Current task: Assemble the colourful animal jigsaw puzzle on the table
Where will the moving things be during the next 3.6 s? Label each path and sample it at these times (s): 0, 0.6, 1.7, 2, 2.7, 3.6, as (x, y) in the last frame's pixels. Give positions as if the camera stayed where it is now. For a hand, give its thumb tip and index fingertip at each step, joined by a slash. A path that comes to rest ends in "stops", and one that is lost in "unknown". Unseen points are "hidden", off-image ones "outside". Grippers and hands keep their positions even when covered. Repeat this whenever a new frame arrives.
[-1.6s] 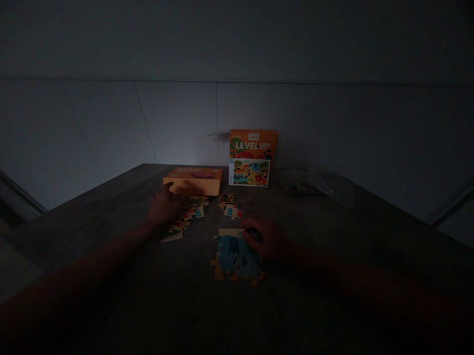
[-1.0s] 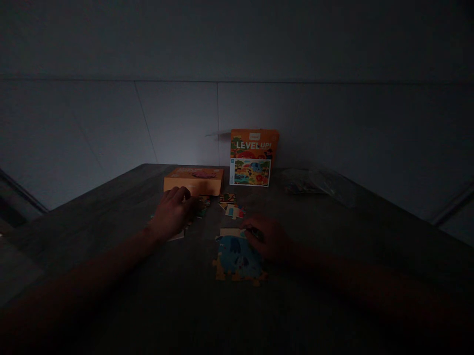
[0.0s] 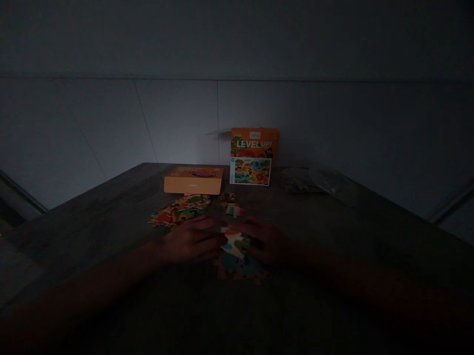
partly assembled blue elephant puzzle: (240, 258) (240, 258) (240, 258) (240, 258) (241, 256) (232, 250)
cream puzzle piece with blue and pink patches: (234, 243) (232, 246) (228, 235) (229, 235) (248, 227) (253, 236)
left hand: (220, 251)/(227, 246) (215, 256)/(230, 249) (217, 235)/(228, 225) (218, 235)/(230, 225) (227, 274)/(241, 235) (209, 260)/(239, 238)
right hand: (245, 246)/(228, 227) (243, 244)/(236, 241) (241, 251)/(231, 220) (240, 250)/(232, 222) (255, 220)/(250, 216) (253, 222)/(247, 222)

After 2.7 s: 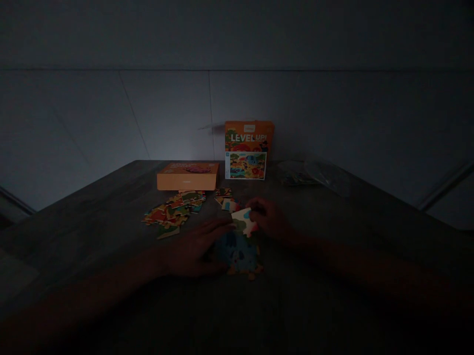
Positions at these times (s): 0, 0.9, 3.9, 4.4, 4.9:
partly assembled blue elephant puzzle: (236, 250) (228, 245) stops
cream and green edge puzzle piece: (192, 196) (192, 196) hidden hidden (236, 209)
cream puzzle piece with blue and pink patches: (244, 221) (249, 230) (195, 217) stops
left hand: (223, 268)/(236, 229) (205, 256)/(234, 232) (192, 205)/(193, 191) (192, 199)/(196, 190) (226, 216)/(241, 199)

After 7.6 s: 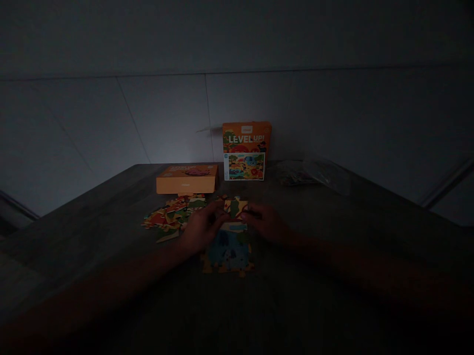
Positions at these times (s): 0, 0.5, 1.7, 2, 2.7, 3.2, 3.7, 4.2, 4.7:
cream and green edge puzzle piece: (196, 203) hidden (221, 222) (214, 219) (194, 210) stops
orange puzzle piece with green foliage: (235, 209) (245, 201) (240, 205) (241, 205) (249, 207) (248, 231) (248, 233) (252, 235) (247, 241)
left hand: (227, 216)/(227, 211) (196, 204)/(195, 198) (212, 216)/(218, 214) (194, 202)/(196, 192) (225, 273)/(244, 242) (226, 267)/(243, 242) stops
right hand: (241, 215)/(240, 215) (251, 201)/(247, 204) (247, 208)/(245, 200) (244, 212)/(242, 206) (251, 206)/(250, 192) (245, 221)/(239, 219) (247, 221)/(246, 220) (249, 218)/(247, 218) (246, 228)/(246, 224)

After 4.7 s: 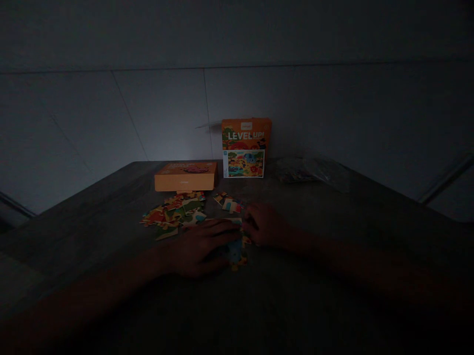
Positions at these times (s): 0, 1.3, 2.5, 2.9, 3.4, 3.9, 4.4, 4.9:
orange puzzle piece with green foliage: (247, 237) (249, 204) (242, 203) stops
red and orange puzzle piece: (156, 216) (156, 216) hidden (157, 205) (156, 208) hidden hidden hidden
left hand: (226, 262)/(244, 236) (198, 270)/(220, 250) (165, 212)/(161, 212) (153, 201)/(151, 206) (155, 198)/(158, 194) (175, 209)/(174, 195) (195, 228)/(197, 206) (194, 227)/(204, 216)
right hand: (245, 225)/(245, 221) (247, 209)/(245, 200) (256, 204)/(254, 196) (255, 204)/(252, 198) (254, 205)/(252, 200) (253, 206)/(251, 202) (253, 207)/(249, 204) (239, 241)/(232, 227)

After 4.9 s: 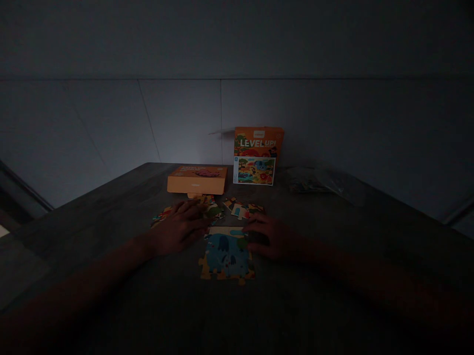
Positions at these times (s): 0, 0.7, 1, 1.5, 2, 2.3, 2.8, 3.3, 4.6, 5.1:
partly assembled blue elephant puzzle: (227, 253) (225, 253) (225, 254) (227, 256) (228, 260) stops
cream and green edge puzzle piece: (213, 211) (213, 211) (215, 214) (213, 217) (232, 241) (234, 236) (240, 225) (250, 209) stops
left hand: (203, 230)/(214, 221) (202, 230)/(212, 224) (202, 231)/(210, 230) (201, 223)/(209, 225) (217, 249)/(235, 247) (217, 264)/(230, 224) (215, 276)/(229, 227) (193, 227)/(201, 204) (183, 203)/(180, 198) (178, 216)/(175, 216)
right hand: (249, 248)/(242, 233) (250, 242)/(239, 234) (250, 239)/(240, 238) (249, 239)/(239, 238) (247, 255)/(239, 248) (249, 236)/(246, 237) (253, 227)/(251, 229) (259, 214)/(257, 216) stops

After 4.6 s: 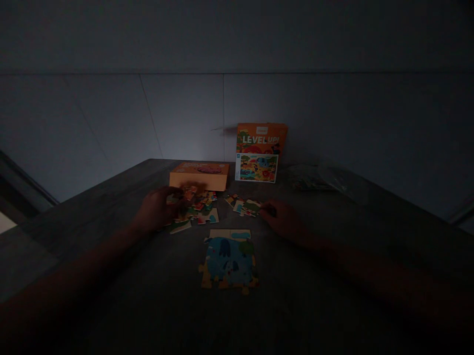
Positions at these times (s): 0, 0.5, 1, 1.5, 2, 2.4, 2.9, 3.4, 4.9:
green puzzle piece with cream border: (179, 226) (179, 226) (179, 226) (183, 224) (183, 228) (209, 228) (262, 227) (256, 242) (255, 243)
left hand: (185, 199)/(182, 194) (180, 212)/(177, 212) (179, 229)/(178, 220) (180, 230)/(173, 222) (178, 239)/(179, 221) (209, 220)/(197, 214) (226, 277)/(243, 250) (225, 277)/(245, 250) (215, 279)/(244, 248)
right hand: (261, 212)/(261, 211) (262, 212)/(261, 212) (263, 213)/(261, 212) (263, 213)/(261, 211) (264, 214)/(261, 212) (247, 238)/(244, 230) (256, 215)/(252, 217) (252, 232)/(252, 233) (247, 256)/(243, 239)

